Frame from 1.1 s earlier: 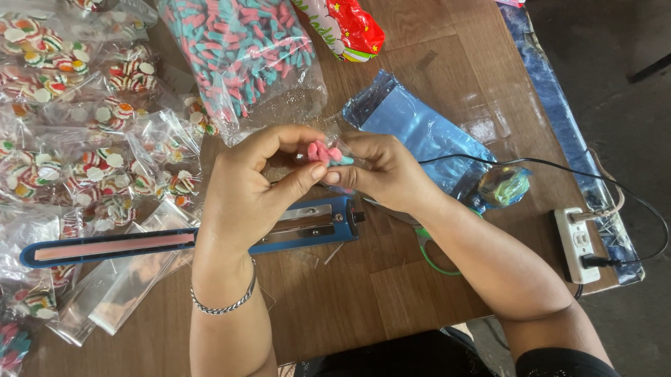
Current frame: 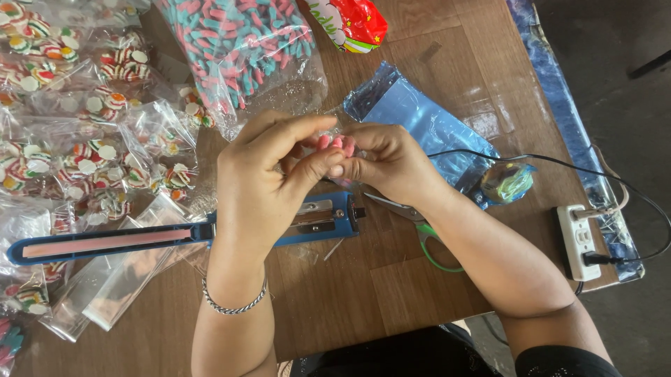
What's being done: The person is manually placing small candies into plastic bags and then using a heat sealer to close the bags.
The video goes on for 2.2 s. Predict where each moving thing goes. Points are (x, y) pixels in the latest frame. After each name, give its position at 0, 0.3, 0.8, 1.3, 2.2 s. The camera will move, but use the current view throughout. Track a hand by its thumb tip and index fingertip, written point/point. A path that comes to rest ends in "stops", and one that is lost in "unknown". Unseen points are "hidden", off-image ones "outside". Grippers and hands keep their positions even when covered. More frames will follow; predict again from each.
small clear bag of pink and blue candies: (334, 146) (330, 149) (328, 154) (284, 218) (300, 237)
left hand: (341, 153)/(331, 122) (348, 144)/(344, 139) (352, 150)/(346, 146) (278, 198)/(261, 202) (320, 284)/(315, 287)
right hand: (334, 165)/(334, 174) (334, 164)/(342, 177) (333, 172)/(347, 184) (335, 237)/(320, 214) (316, 205)/(292, 198)

